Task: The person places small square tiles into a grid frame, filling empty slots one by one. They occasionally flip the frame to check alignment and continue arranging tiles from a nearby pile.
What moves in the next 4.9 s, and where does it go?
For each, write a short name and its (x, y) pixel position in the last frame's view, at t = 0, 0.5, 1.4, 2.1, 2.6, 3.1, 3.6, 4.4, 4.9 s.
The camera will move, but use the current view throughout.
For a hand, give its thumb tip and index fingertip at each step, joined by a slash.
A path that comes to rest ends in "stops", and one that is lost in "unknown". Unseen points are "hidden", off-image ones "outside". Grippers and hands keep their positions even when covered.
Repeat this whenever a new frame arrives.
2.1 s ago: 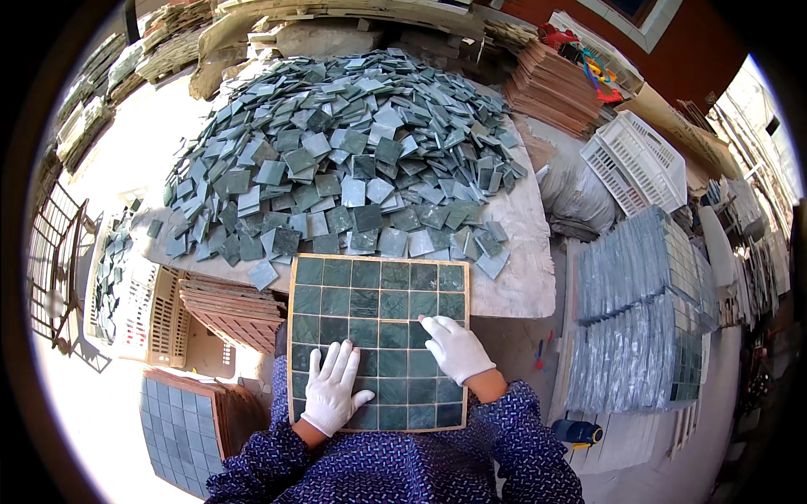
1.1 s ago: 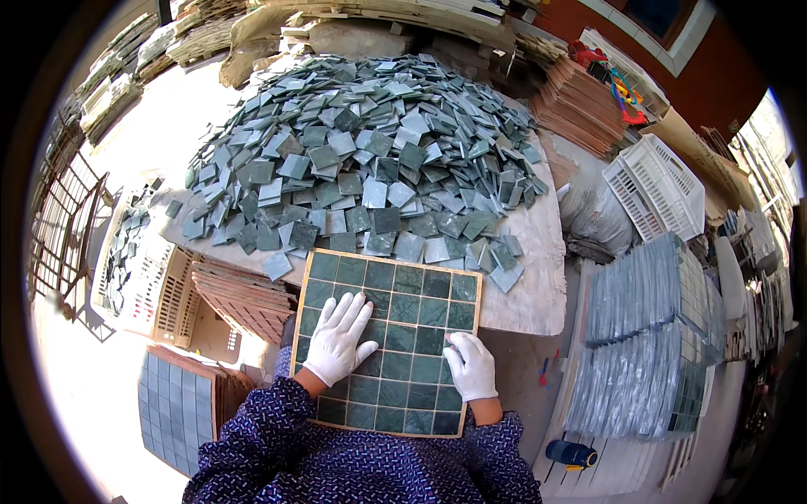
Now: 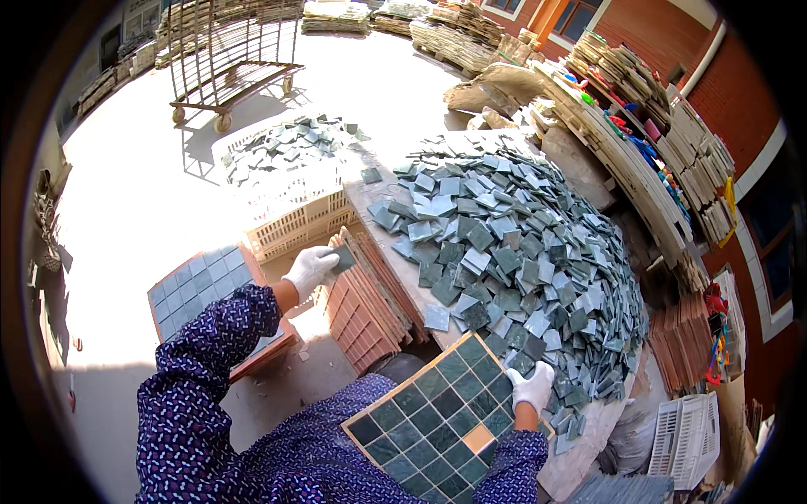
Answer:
speckled green square tile: (521, 365) (495, 421) (491, 448) stops
left hand: (332, 253)/(334, 256) (341, 306)/(350, 302) (464, 495)/(495, 467) (396, 410)/(411, 378) (500, 417)/(515, 382) (416, 411)/(436, 382) (357, 446)/(375, 416) (392, 463)/(416, 435) (397, 425)/(417, 402)
right hand: (505, 370)/(534, 362) (479, 431)/(510, 417) (504, 464)/(517, 458) (429, 406)/(463, 380) (484, 450)/(519, 444) (481, 420)/(520, 413) (384, 457)/(409, 428) (519, 449)/(530, 438) (519, 415)/(529, 404)

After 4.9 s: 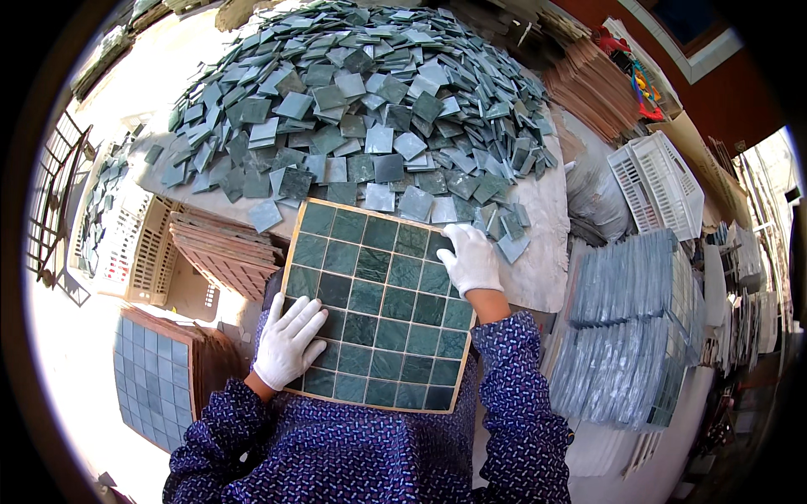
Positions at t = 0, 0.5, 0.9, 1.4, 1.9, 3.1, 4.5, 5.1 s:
left hand: (324, 347)/(321, 311) (331, 344)/(319, 302) (330, 345)/(319, 301) (327, 343)/(317, 300) (331, 340)/(319, 296) (356, 355)/(349, 312) (247, 278)/(224, 259) (258, 257)/(239, 270)
right hand: (442, 251)/(446, 233) (451, 246)/(456, 230) (445, 283)/(465, 254) (448, 266)/(448, 249) (366, 296)/(389, 247) (369, 344)/(366, 311) (361, 383)/(357, 338) (370, 382)/(365, 360)

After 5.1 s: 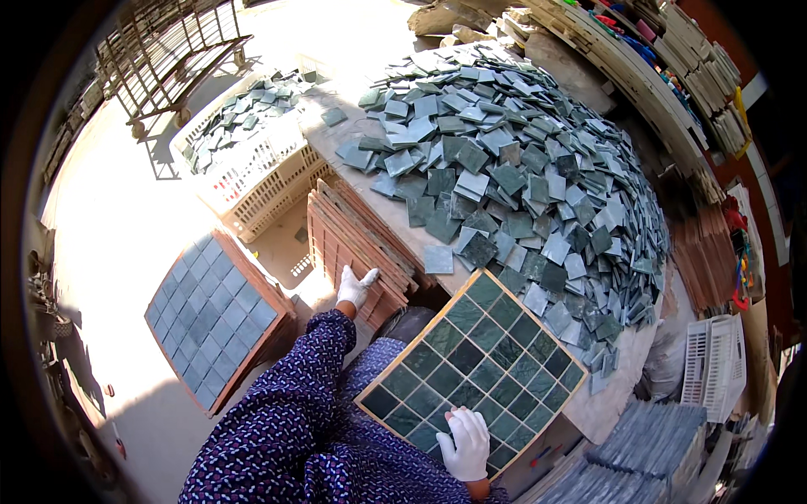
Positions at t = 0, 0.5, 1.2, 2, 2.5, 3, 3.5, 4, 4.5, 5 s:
yellow grid frame: (473, 375) (473, 375) (473, 375) (473, 375) (478, 385) (485, 396) (494, 411) (480, 379) (477, 380) (485, 384)
reddish-orange grid tray: (351, 268) (329, 277) (261, 237) (465, 398) (474, 378) (477, 380) (437, 489) (416, 445) hidden hidden
left hand: (378, 270)/(348, 267) (345, 282)/(342, 279) (155, 370)/(173, 316) (379, 365)/(369, 360) (408, 340)/(394, 331) (427, 341)/(432, 336) (453, 355)/(479, 337) (423, 325)/(446, 316) (487, 295)/(502, 280) (449, 326)/(470, 308)
right hand: (437, 435)/(448, 418) (444, 438)/(453, 426) (482, 419)/(459, 344) (523, 438)/(511, 432) (522, 418)/(526, 425) (519, 422)/(521, 408) (584, 440)/(592, 427) (542, 417)/(549, 408) (570, 371)/(577, 361) (542, 400)/(558, 389)

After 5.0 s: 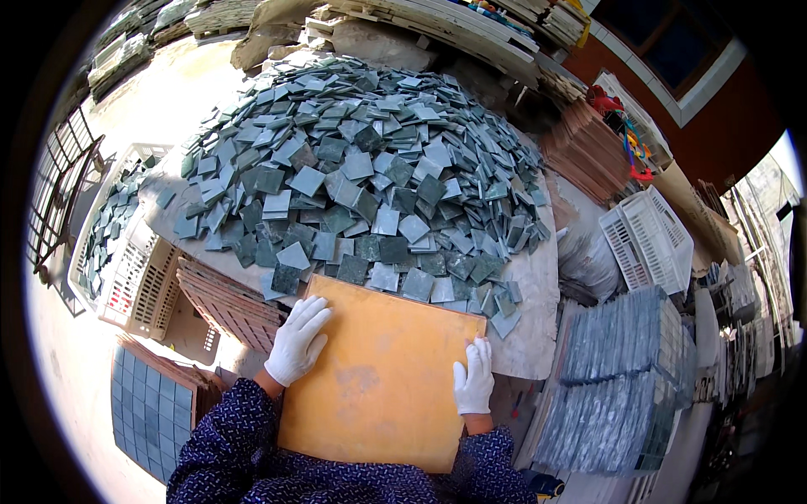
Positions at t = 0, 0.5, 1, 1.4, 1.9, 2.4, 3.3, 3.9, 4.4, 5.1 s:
yellow grid frame: (382, 375) (381, 378) (392, 409) (442, 211) (429, 188) (429, 197) stops
reddish-orange grid tray: hidden hidden (381, 376) (381, 376) (381, 376) (381, 376) (375, 370) (241, 380) (164, 417) (168, 406)
left hand: (322, 338)/(328, 314) (287, 429)/(283, 399) (183, 381)/(205, 312) (346, 251)/(325, 227) (372, 209)/(358, 188) (370, 420)/(377, 371) (293, 373)/(303, 373) (199, 453)/(207, 434) (164, 480)/(164, 466) (155, 462)/(169, 473)
right hand: (457, 364)/(466, 347) (455, 445)/(462, 426) (574, 440)/(564, 383) (477, 293)/(512, 288) (478, 253)/(508, 235) (388, 422)/(397, 375) (462, 423)/(451, 428) (372, 370)/(371, 351) (371, 389)/(372, 378) (370, 410)/(373, 394)

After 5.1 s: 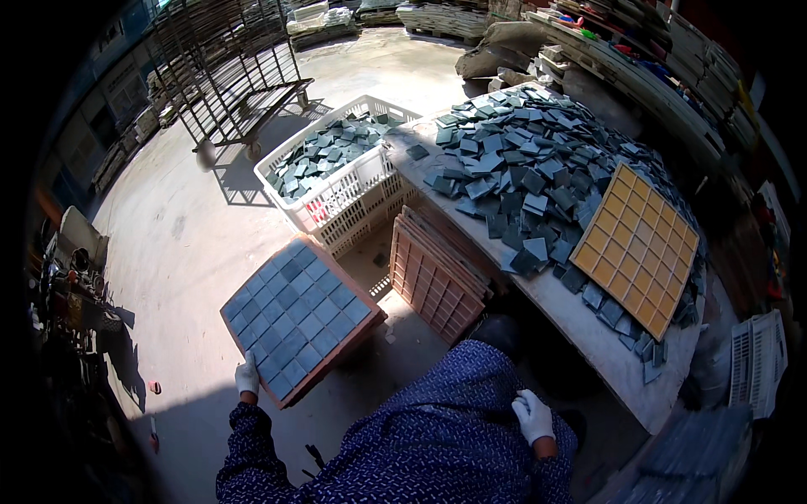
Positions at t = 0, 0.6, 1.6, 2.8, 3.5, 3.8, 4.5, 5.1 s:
yellow grid frame: (637, 248) (637, 248) (571, 387) (532, 380) stops
bunch of green-gray square tiles: hidden hidden hidden hidden (604, 261) (601, 260) (610, 269) (590, 296)
left hand: (251, 350)/(254, 367) (300, 325)/(281, 308) (497, 320)/(492, 290) (559, 232)/(558, 185) (612, 240)/(617, 208) (605, 209)/(594, 183) (604, 225)/(596, 206) (609, 255)/(610, 247)
right hand: (513, 403)/(521, 392) (572, 354)/(566, 346) (590, 453)/(594, 435) (623, 353)/(647, 335) (623, 249)/(648, 224) (625, 245)/(645, 217) (628, 263)/(649, 237) (600, 276)/(610, 260)

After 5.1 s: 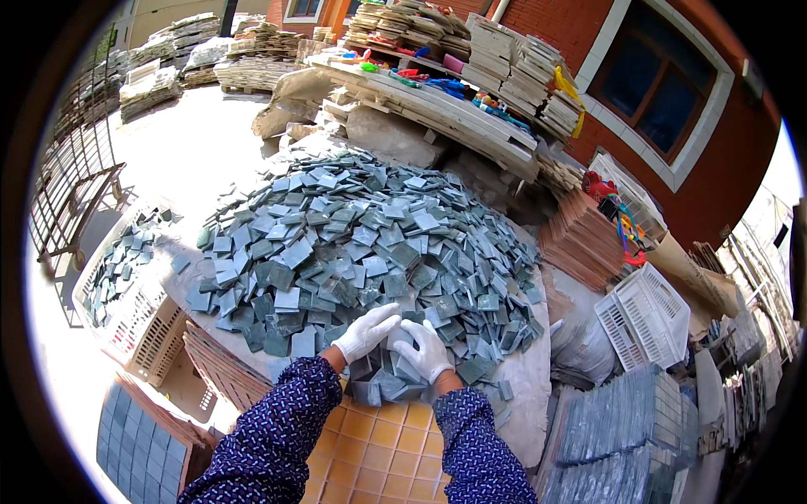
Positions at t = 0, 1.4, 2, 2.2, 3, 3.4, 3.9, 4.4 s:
bunch of green-gray square tiles: (388, 370) (384, 459) (384, 459) (386, 457) (378, 463) (381, 455) stops
left hand: (395, 323)/(397, 310) (387, 430)/(385, 388) (376, 427)/(375, 389) (362, 500)/(363, 459) (320, 491)/(313, 457) outside/(362, 477) outside/(339, 470) (336, 498)/(341, 473)
right hand: (394, 345)/(402, 322) (394, 440)/(404, 403) (419, 425)/(430, 402) (389, 489)/(393, 462) (432, 460)/(438, 445) (403, 413)/(408, 388) (386, 433)/(394, 405) (413, 470)/(409, 452)

